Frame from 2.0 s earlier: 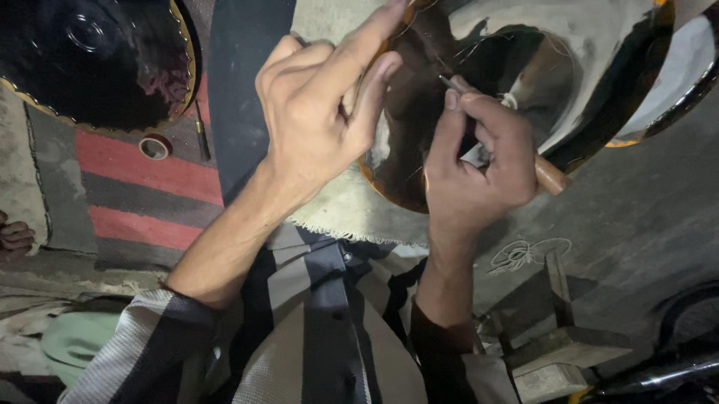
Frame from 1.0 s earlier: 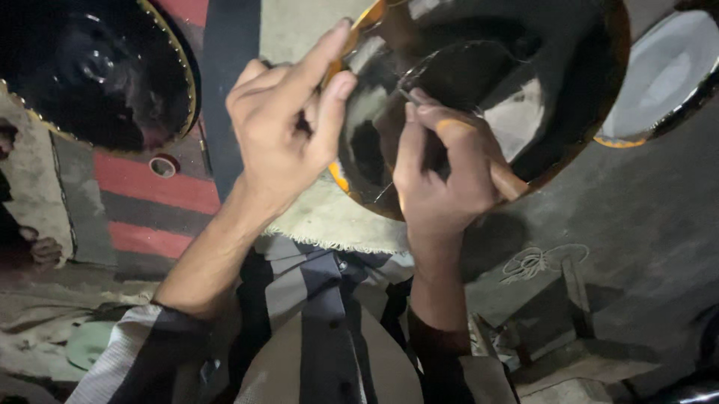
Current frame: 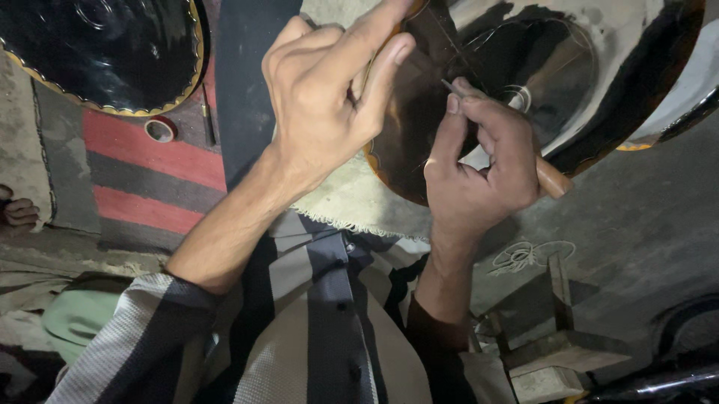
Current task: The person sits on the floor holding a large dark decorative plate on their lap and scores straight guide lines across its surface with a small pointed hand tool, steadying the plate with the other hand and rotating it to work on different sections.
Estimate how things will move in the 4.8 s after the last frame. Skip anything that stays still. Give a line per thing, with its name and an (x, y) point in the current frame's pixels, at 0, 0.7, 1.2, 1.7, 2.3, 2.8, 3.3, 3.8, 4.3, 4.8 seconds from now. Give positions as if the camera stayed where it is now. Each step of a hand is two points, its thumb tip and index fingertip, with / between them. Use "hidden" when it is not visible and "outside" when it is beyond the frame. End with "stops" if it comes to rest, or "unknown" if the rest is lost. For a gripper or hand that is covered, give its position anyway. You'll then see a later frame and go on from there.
large black plate with gold rim: (526, 73) (518, 81) (501, 93) (502, 96) (503, 99) (512, 98) (504, 108) (509, 102) (504, 105) (498, 107)
pointed scoring tool with wooden handle: (504, 135) (508, 140) (499, 146) (504, 147) (514, 132) (508, 127) (584, 180) (491, 151) stops
left hand: (405, 45)/outside (406, 47)/(403, 29) (399, 59)/(395, 55) unknown
right hand: (458, 101)/(469, 99) (454, 108)/(460, 111) (439, 120)/(447, 122) (436, 129)/(445, 132) (456, 131)/(455, 139) (458, 134)/(456, 137) (555, 147)/(572, 148) (448, 119)/(460, 119) (448, 122)/(454, 127) (436, 125)/(444, 126)

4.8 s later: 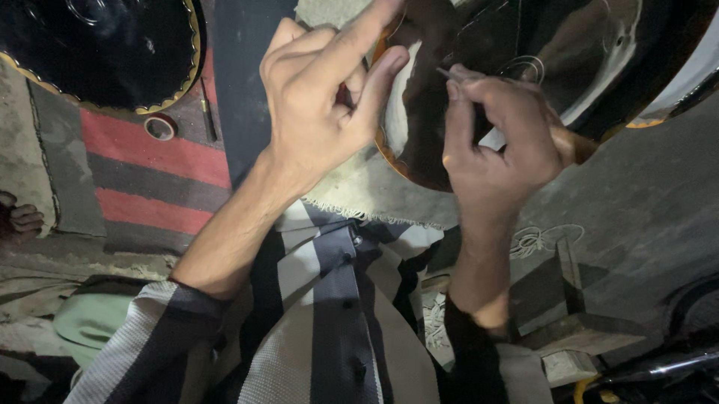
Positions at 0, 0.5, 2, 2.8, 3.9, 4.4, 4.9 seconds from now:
large black plate with gold rim: (534, 54) (526, 59) (531, 67) (542, 59) (530, 52) (545, 44) (544, 43)
pointed scoring tool with wooden handle: (515, 111) (518, 104) (503, 137) (505, 151) (635, 188) (536, 97) (528, 95)
left hand: (399, 58)/outside (396, 53)/(390, 6) (388, 41)/(388, 6) (392, 39)/outside (377, 42)/outside (409, 45)/outside (407, 42)/outside
right hand: (457, 84)/(467, 84) (452, 83)/(457, 84) (452, 110)/(456, 109) (473, 132)/(479, 126) (602, 137)/(616, 142) (488, 54)/(504, 55) (489, 51)/(496, 54)

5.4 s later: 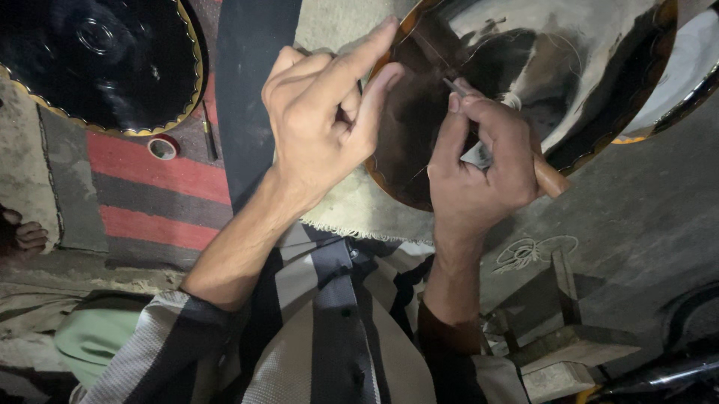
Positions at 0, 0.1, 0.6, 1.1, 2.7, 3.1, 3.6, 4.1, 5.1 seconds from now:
large black plate with gold rim: (517, 84) (517, 84) (513, 87) (506, 90) (504, 101) stops
pointed scoring tool with wooden handle: (504, 134) (503, 135) (494, 143) (489, 143) (499, 150) (483, 155) (481, 153) (502, 140) (487, 153)
left hand: (395, 76)/(388, 26) (395, 75)/(389, 24) (395, 76)/(388, 29) (390, 74)/(384, 33) (376, 50)/(350, 81) (386, 57)/(360, 84) (382, 55)/(360, 82) (387, 57)/(357, 84) (386, 62)/(377, 61)
right hand: (463, 97)/(466, 99) (461, 99)/(466, 101) (448, 107)/(452, 113) (439, 107)/(443, 115) (455, 128)/(465, 127) (439, 124)/(446, 127) stops

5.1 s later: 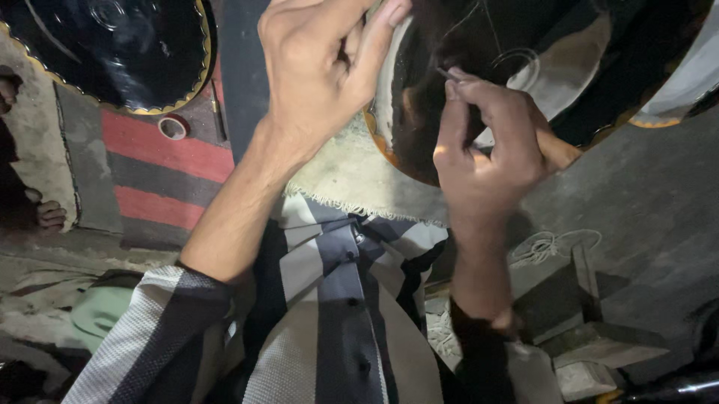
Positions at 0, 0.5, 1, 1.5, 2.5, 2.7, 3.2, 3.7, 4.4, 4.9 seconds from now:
large black plate with gold rim: (528, 47) (525, 49) (522, 54) (525, 58) (527, 63) (527, 62) (532, 58) (528, 51) (514, 52) (512, 50)
pointed scoring tool with wooden handle: (507, 114) (502, 118) (504, 114) (510, 116) (508, 145) (504, 148) (497, 152) (639, 187) (498, 138) outside
left hand: (398, 8)/(388, 8) (397, 3)/(372, 36) (392, 6)/(353, 50) (391, 8)/(353, 48) (391, 5)/(363, 40) (395, 6)/(381, 21) (398, 1)/outside outside (364, 80)/(359, 34) (361, 73)/(355, 25)
right hand: (456, 80)/(459, 82) (448, 85)/(450, 86) (447, 92)/(447, 93) (453, 103)/(457, 114) (455, 126)/(457, 126) (454, 126)/(456, 124) (450, 131)/(454, 130) (598, 145)/(614, 147) (468, 150)/(472, 139) outside

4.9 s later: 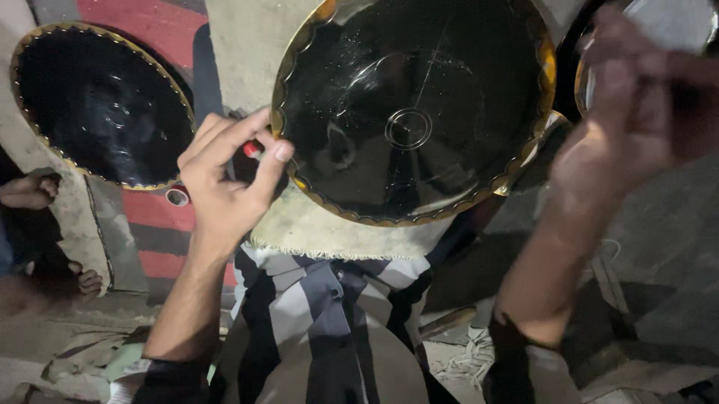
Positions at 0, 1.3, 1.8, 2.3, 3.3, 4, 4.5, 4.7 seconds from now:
large black plate with gold rim: (412, 103) (413, 99) (412, 101) (414, 97) (390, 116) (381, 115) stops
pointed scoring tool with wooden handle: (663, 73) (554, 123) (563, 114) (586, 112) (407, 155) (401, 155) (399, 159) (399, 163)
left hand: (285, 143)/(268, 109) (303, 70)/(288, 37) (305, 64)/(287, 38) (304, 61)/(289, 32) (305, 124)/(271, 81) (299, 124)/(271, 83) stops
right hand: (605, 78)/(618, 45) (499, 85)/(504, 104) (494, 84)/(505, 101) (506, 100)/(511, 109) (364, 130)/(368, 128) (363, 130)/(359, 128) (359, 132)/(357, 133) (359, 136)/(355, 137)

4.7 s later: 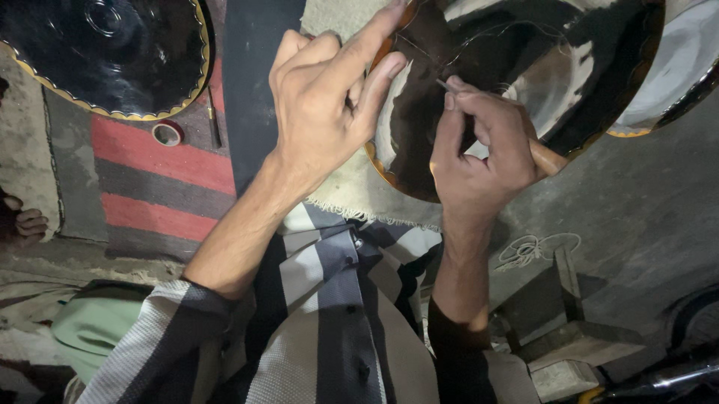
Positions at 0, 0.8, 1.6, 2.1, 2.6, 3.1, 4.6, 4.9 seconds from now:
large black plate with gold rim: (508, 72) (509, 80) (501, 87) (501, 88) (502, 87) (513, 86) (505, 91) (504, 99)
pointed scoring tool with wooden handle: (500, 125) (491, 138) (490, 137) (501, 132) (500, 122) (561, 135) (488, 141) (490, 139)
left hand: (398, 64)/(395, 10) (394, 65)/(393, 20) (392, 62)/(388, 53) (393, 62)/(385, 64) (395, 63)/(390, 55) (389, 49)/(369, 42) (385, 90)/(374, 54) (383, 87)/(372, 58)
right hand: (456, 90)/(459, 90) (447, 109)/(445, 110) (437, 117)/(439, 120) (442, 125)/(440, 130) (444, 135)/(441, 130) (512, 116)/(532, 118) (441, 115)/(445, 120) (440, 117)/(445, 124)

